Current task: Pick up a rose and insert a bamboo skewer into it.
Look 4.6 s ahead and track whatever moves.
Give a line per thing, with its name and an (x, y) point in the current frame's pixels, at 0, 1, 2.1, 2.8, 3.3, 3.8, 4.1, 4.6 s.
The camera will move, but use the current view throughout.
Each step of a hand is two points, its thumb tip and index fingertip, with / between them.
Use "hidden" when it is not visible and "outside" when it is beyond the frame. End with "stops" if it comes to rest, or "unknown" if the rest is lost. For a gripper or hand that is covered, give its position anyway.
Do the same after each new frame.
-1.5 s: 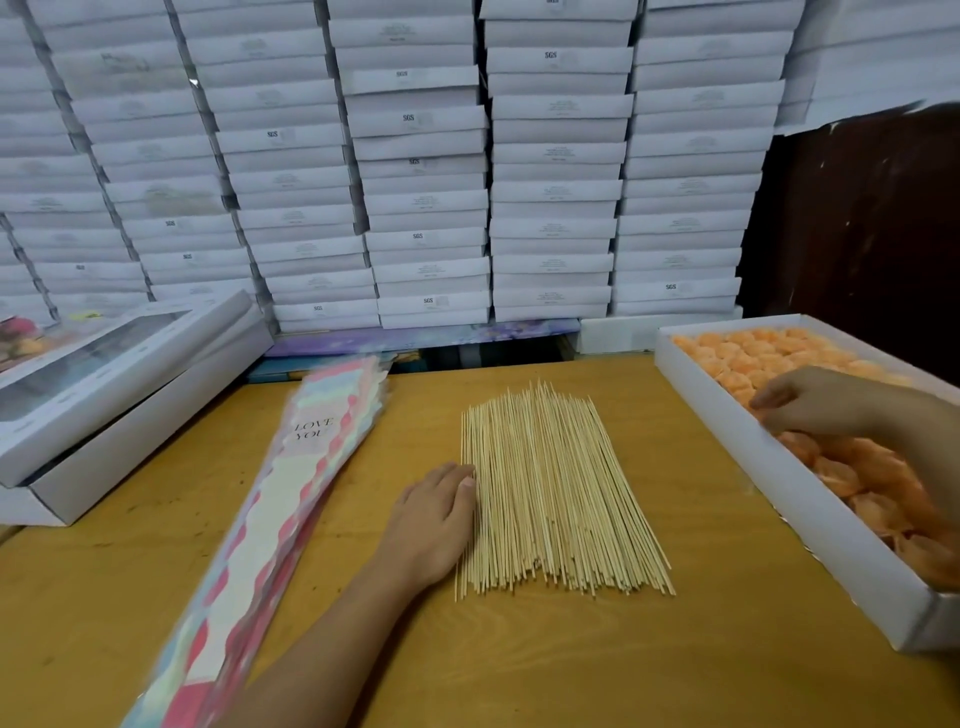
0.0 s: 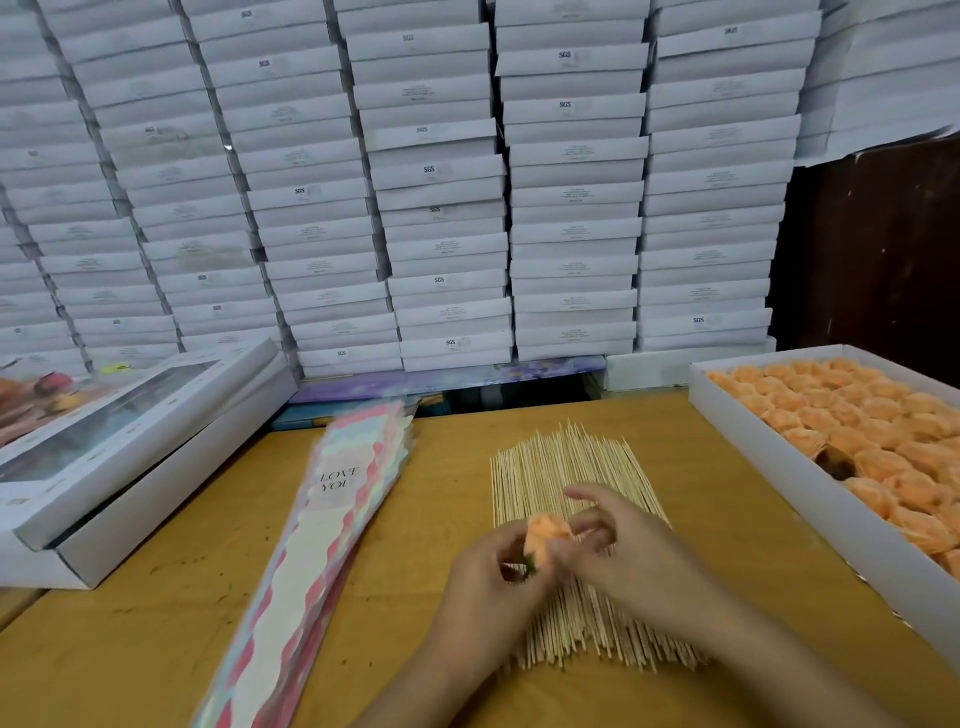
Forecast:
orange rose head: (546, 539) (477, 503) (432, 494) (435, 494) (435, 495) (434, 496) (429, 495) (421, 498)
left hand: (568, 555)/(570, 518) (502, 516)/(503, 514) (448, 494)/(461, 489) (450, 494)/(464, 492) (448, 494)/(462, 493) (448, 495)/(460, 494) (447, 496)/(460, 492) (439, 498)/(452, 493)
right hand: (543, 536)/(552, 481) (653, 542)/(699, 562) (660, 545)/(663, 566) (664, 546)/(670, 573) (659, 540)/(662, 569) (656, 542)/(661, 567) (646, 544)/(653, 571) (632, 540)/(642, 556)

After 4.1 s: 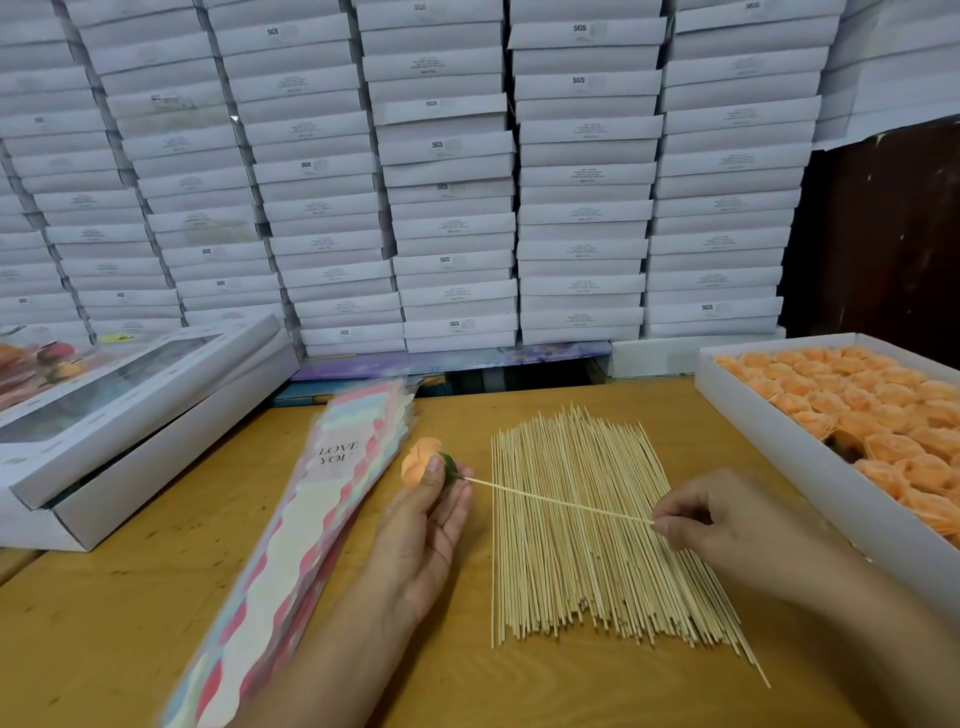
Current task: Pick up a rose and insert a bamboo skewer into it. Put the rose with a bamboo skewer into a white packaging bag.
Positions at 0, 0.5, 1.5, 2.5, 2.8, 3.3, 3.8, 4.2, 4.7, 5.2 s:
orange rose head: (427, 462) (419, 466) (419, 468) (553, 294) (563, 289) (567, 287) (544, 322) (614, 301) (533, 296) (596, 297)
bamboo skewer: (597, 510) (589, 503) (582, 509) (645, 514) (649, 507) (654, 508) (631, 528) (663, 488) (620, 512) (640, 502)
white LOVE YOU packaging bag: (293, 537) (293, 537) (293, 537) (275, 549) (258, 557) (238, 565) (440, 564) (593, 630) (583, 649) (561, 678)
left hand: (445, 466)/(459, 464) (438, 468)/(450, 464) (438, 468)/(450, 466) (328, 504)/(285, 523) (299, 509)/(267, 512) (273, 513)/(247, 517) (449, 501)/(450, 454) (591, 686)/(610, 640) (555, 495)/(562, 493) (584, 553)/(572, 527)
right hand: (647, 520)/(653, 546) (633, 514)/(643, 530) (632, 522)/(643, 551) (653, 559)/(636, 551) (652, 543)/(637, 536) (654, 536)/(637, 527) (625, 554)/(601, 534) (655, 495)/(633, 486) (615, 550)/(600, 538) (631, 512)/(611, 504)

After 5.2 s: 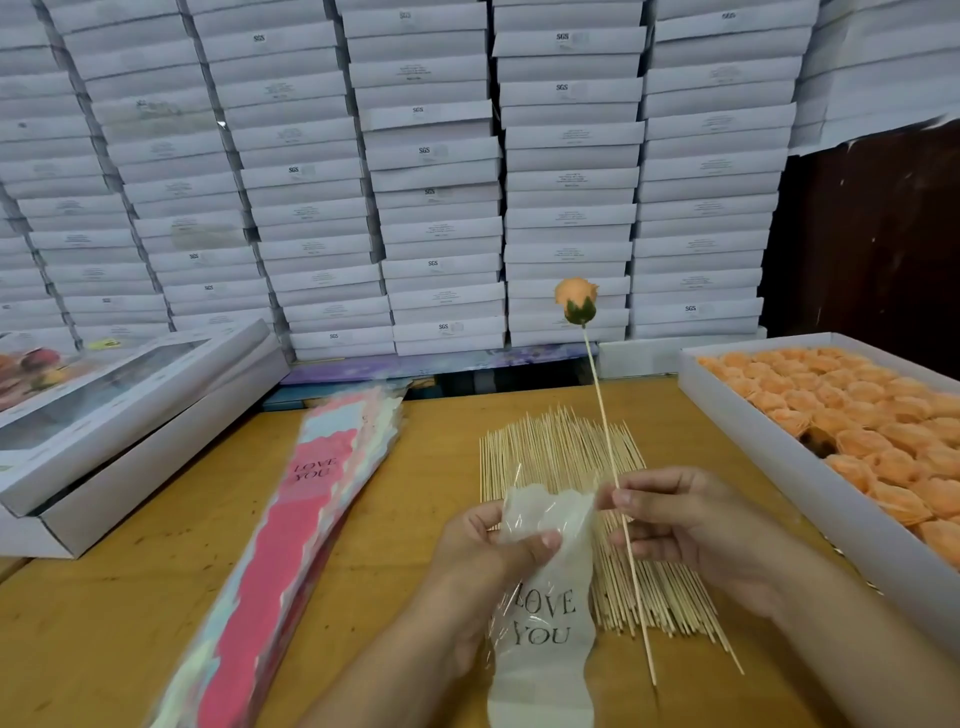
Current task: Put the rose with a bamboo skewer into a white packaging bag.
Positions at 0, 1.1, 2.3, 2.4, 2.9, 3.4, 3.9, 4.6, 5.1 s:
orange rose head: (576, 300) (611, 182) (635, 134) (669, 93) (621, 139) (594, 176) (579, 257) (592, 318) (587, 358)
bamboo skewer: (619, 498) (616, 378) (623, 344) (639, 315) (619, 345) (586, 395) (562, 456) (585, 510) (584, 555)
white LOVE YOU packaging bag: (542, 668) (532, 676) (531, 676) (528, 676) (528, 677) (531, 665) (557, 656) (584, 636) (579, 669)
left hand: (566, 549)/(556, 524) (572, 563)/(546, 522) (571, 558)/(557, 522) (572, 561)/(554, 522) (569, 559)/(551, 517) (547, 519)/(549, 511) (577, 559)/(574, 540) (606, 596)/(603, 574) (596, 581)/(585, 565)
right hand: (611, 508)/(593, 501) (606, 382)/(604, 382) (614, 355)/(606, 356) (626, 331)/(623, 328) (610, 357)/(606, 358) (570, 416)/(564, 420) (547, 451)/(549, 451) (576, 440)/(568, 452) (573, 451)/(566, 462)

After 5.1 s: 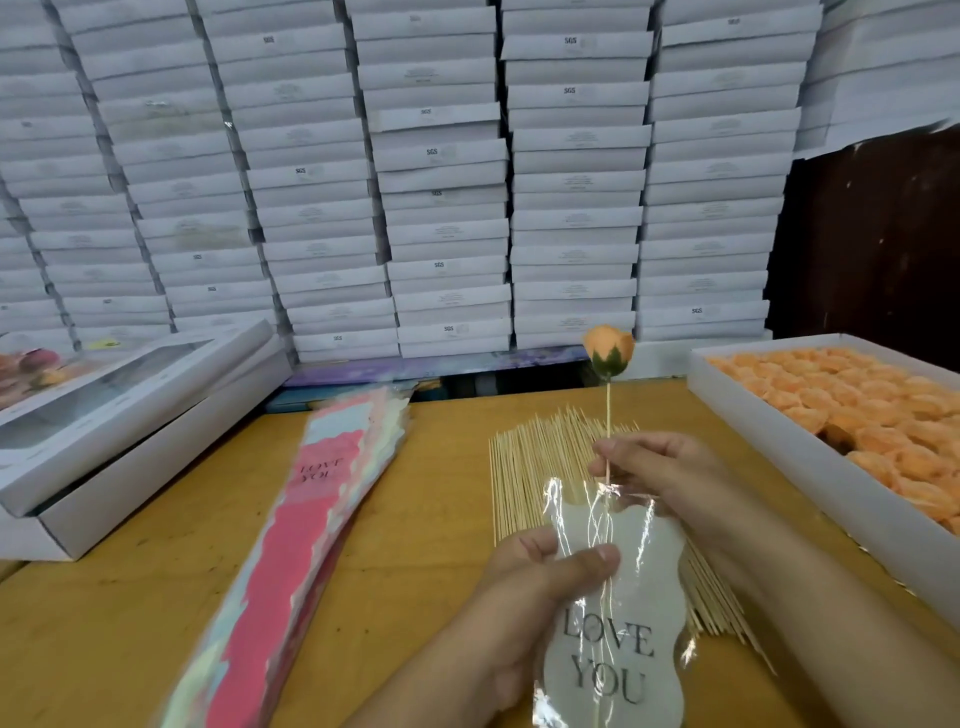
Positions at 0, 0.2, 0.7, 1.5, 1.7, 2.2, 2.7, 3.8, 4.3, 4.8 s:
orange rose head: (607, 351) (605, 362) (593, 409) (600, 469) (591, 494) (573, 580) (552, 530) (559, 375) (597, 343) (332, 331)
bamboo skewer: (607, 552) (602, 570) (605, 602) (604, 638) (589, 644) (593, 643) (597, 642) (573, 448) hidden hidden
white LOVE YOU packaging bag: (612, 668) (615, 670) (617, 662) (609, 664) (608, 666) (567, 663) (583, 644) (582, 548) (555, 514) (238, 489)
left hand: (621, 579)/(609, 562) (623, 574)/(619, 557) (632, 576)/(581, 544) (618, 579)/(617, 570) (606, 556)/(609, 549) (568, 531)/(554, 501) (517, 482)/(526, 478) (610, 558)/(609, 540) (579, 551)/(581, 545) (258, 508)/(234, 506)
right hand: (594, 446)/(586, 457) (592, 461)/(584, 471) (580, 474)/(581, 494) (598, 448)/(588, 431) (584, 471)/(574, 466) (559, 474)/(553, 542) (553, 531)/(550, 508) (574, 495)/(566, 492) (637, 445)/(623, 448) (632, 455)/(622, 447)

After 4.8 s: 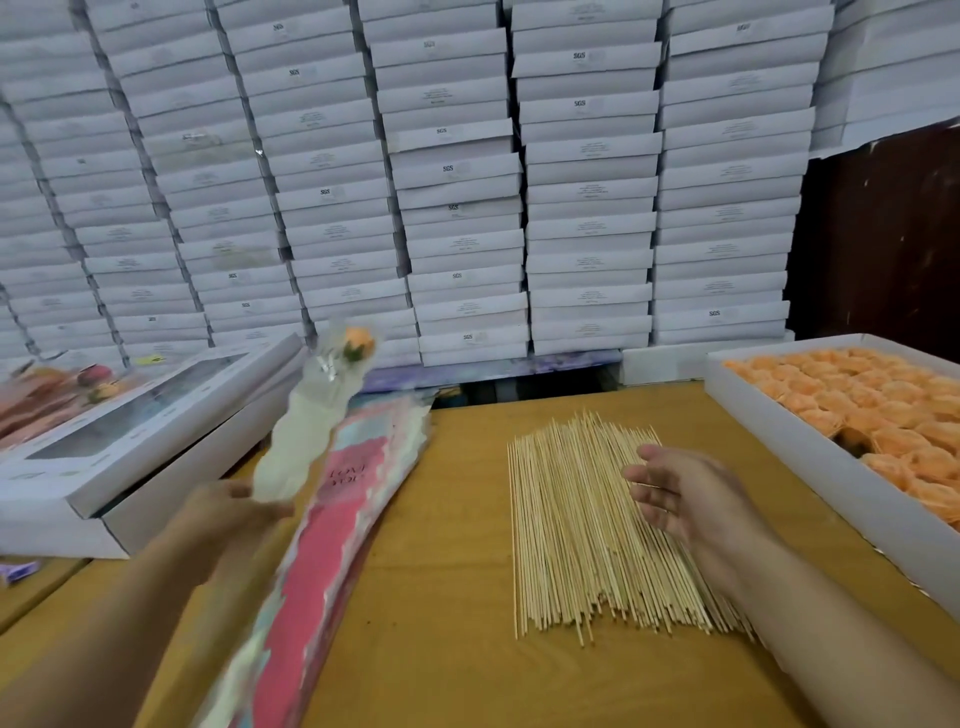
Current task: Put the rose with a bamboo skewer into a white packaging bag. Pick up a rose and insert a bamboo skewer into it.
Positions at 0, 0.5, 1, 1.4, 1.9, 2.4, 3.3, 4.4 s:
orange rose head: (357, 345) (310, 437) stops
white LOVE YOU packaging bag: (276, 492) (239, 522) (214, 558) stops
orange rose head: hidden hidden hidden hidden (664, 447) (570, 536) (486, 482) (408, 470)
left hand: (294, 510)/(271, 509) (241, 524)/(212, 509) (475, 519)/(468, 497) (502, 519)/(498, 523) (569, 527)/(555, 475) (591, 564)/(587, 524) (510, 501)/(509, 487) (426, 467)/(434, 467)
right hand: (643, 458)/(633, 451) (651, 470)/(635, 449) (882, 416)/(871, 418) (921, 465)/(924, 473) (665, 442)/(665, 452) (568, 519)/(571, 517) (673, 504)/(710, 538) (647, 509)/(646, 531)

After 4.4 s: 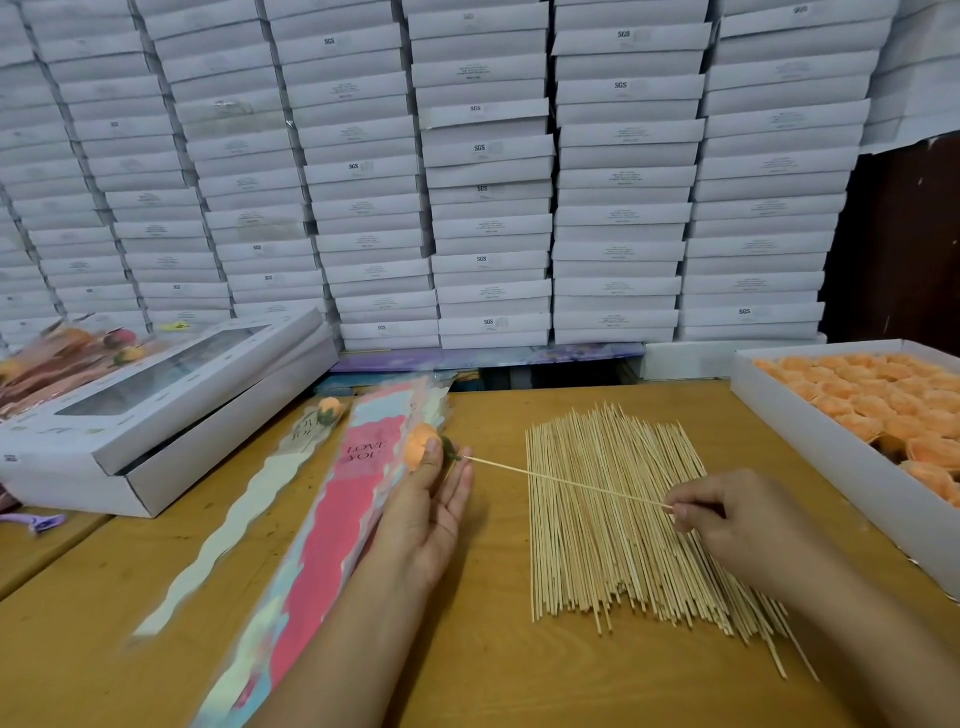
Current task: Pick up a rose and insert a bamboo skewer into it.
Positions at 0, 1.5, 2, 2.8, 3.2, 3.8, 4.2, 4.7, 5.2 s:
right hand: (672, 504)/(672, 524) (668, 506)/(651, 509) (671, 505)/(661, 520) (673, 506)/(656, 503) (671, 504)/(652, 498) (672, 503)/(654, 494) (671, 505)/(652, 497) stops

